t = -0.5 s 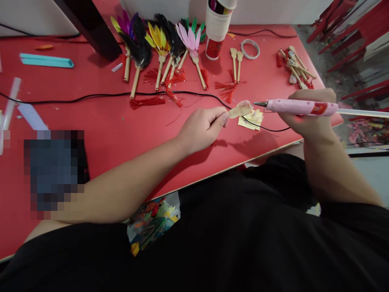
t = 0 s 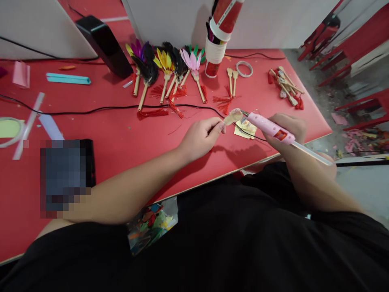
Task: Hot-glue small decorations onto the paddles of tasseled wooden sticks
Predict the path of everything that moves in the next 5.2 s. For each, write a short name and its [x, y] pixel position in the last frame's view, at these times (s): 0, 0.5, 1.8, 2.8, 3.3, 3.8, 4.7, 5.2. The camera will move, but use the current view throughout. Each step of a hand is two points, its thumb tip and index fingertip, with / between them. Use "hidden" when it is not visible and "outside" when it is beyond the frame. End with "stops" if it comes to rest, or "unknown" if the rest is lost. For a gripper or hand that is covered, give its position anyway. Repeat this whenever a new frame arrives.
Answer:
pink hot glue gun: [270, 128] [261, 134] [270, 128] [264, 125] [262, 122] [258, 125] [263, 129] [264, 129]
wooden paddle stick with red tassel: [230, 119] [229, 120] [229, 130] [225, 128] [225, 124] [224, 129] stops
left hand: [224, 124]/[222, 134] [224, 124]/[223, 134] [222, 132]/[215, 141] [218, 130]/[212, 139] [218, 125]/[213, 135] [218, 131]/[214, 138] [226, 135]/[211, 139] [226, 134]/[211, 138]
right hand: [259, 125]/[266, 131] [258, 127]/[261, 133] [250, 124]/[262, 128] [246, 121]/[258, 125] [246, 123]/[258, 129] [241, 125]/[256, 131] [245, 125]/[254, 131] [245, 123]/[256, 130]

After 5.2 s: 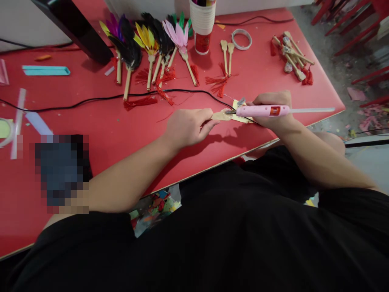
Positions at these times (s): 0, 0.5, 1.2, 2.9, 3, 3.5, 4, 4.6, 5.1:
right hand: [240, 105]/[254, 114] [239, 105]/[252, 112] [242, 103]/[254, 112] [244, 108]/[251, 115] [247, 106]/[252, 114] [248, 101]/[258, 111] stops

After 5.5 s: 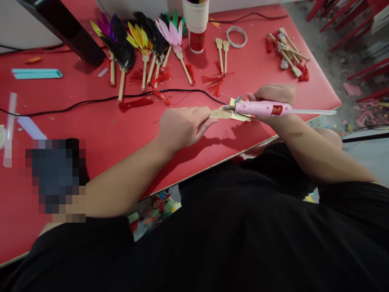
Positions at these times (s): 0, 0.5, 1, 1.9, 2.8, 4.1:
pink hot glue gun: [263, 109] [268, 104] [273, 100] [264, 110] [263, 112] [257, 115]
wooden paddle stick with red tassel: [216, 114] [229, 129] [218, 110] [219, 116] stops
left hand: [217, 119]/[202, 123] [223, 128]/[207, 129] [219, 115]/[205, 123] [221, 122]/[205, 127] [219, 121]/[204, 125] [217, 121]/[206, 133]

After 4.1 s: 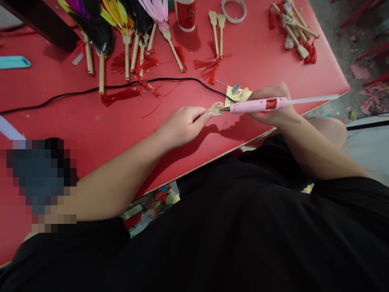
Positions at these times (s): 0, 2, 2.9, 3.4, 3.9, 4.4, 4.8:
pink hot glue gun: [257, 105] [256, 109] [262, 88] [264, 94] [255, 104] [254, 104] [258, 100]
left hand: [212, 114]/[201, 127] [210, 118]/[196, 129] [208, 112]/[196, 124] [220, 107]/[197, 126] [212, 110]/[207, 125] [208, 111]/[203, 126] [208, 114]/[204, 127]
right hand: [244, 107]/[250, 112] [241, 114]/[250, 114] [244, 111]/[250, 109] [242, 114]/[252, 113] [230, 114]/[239, 109] [238, 108]/[251, 110] [238, 106]/[251, 107]

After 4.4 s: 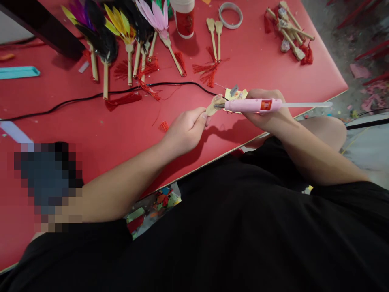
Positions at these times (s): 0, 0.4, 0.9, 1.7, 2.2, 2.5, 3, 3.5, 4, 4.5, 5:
pink hot glue gun: [252, 105] [255, 101] [270, 86] [262, 95] [262, 97] [257, 101] [257, 103] [259, 106] [253, 115] [245, 117] [251, 114]
wooden paddle stick with red tassel: [211, 109] [214, 110] [210, 107] [212, 114] [213, 110] [213, 110] [215, 116] [216, 118] [217, 136] [217, 142] [216, 133]
left hand: [207, 113]/[203, 127] [207, 116]/[203, 128] [208, 111]/[201, 125] [211, 115]/[203, 129] [209, 113]/[204, 127] [208, 115]/[204, 127] [209, 120]/[200, 130] [208, 122]/[202, 132] [209, 136]/[201, 141] [207, 140]/[199, 145] [208, 134]/[200, 139]
right hand: [237, 109]/[249, 111] [236, 108]/[249, 108] [242, 107]/[254, 104] [241, 115]/[248, 114] [236, 113]/[247, 110] [232, 110]/[248, 110] [234, 114]/[255, 112] [241, 119]/[255, 117] [246, 127]/[258, 120] [239, 128]/[248, 119] [240, 124]/[253, 119]

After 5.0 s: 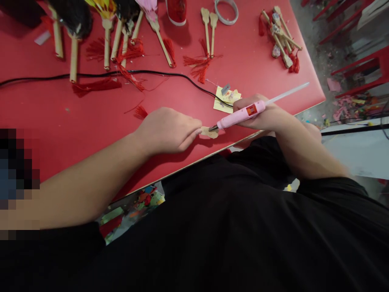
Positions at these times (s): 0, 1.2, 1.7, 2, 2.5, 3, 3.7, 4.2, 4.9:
pink hot glue gun: [241, 115] [209, 104] [216, 108] [217, 108] [221, 110] [222, 117] [217, 113] stops
wooden paddle stick with red tassel: [205, 131] [167, 94] stops
small grey metal blade: [225, 90] [225, 90] [224, 91] [228, 91] [242, 74] [236, 80] [248, 68] [230, 95] [246, 88]
left hand: [197, 132]/[188, 137] [216, 98]/[211, 108] [220, 107]/[215, 119] [223, 107]/[216, 120] [228, 110]/[215, 123] [224, 112]/[225, 124] [218, 109]/[213, 121] [221, 106]/[222, 107] [222, 105]/[224, 105]
right hand: [230, 125]/[242, 120] [249, 84]/[247, 84] [227, 94]/[225, 93] [228, 97]/[230, 93] [234, 77]/[237, 78] [232, 85]/[231, 86] [240, 75]/[249, 76] [227, 101]/[232, 94] [241, 93]/[246, 90]

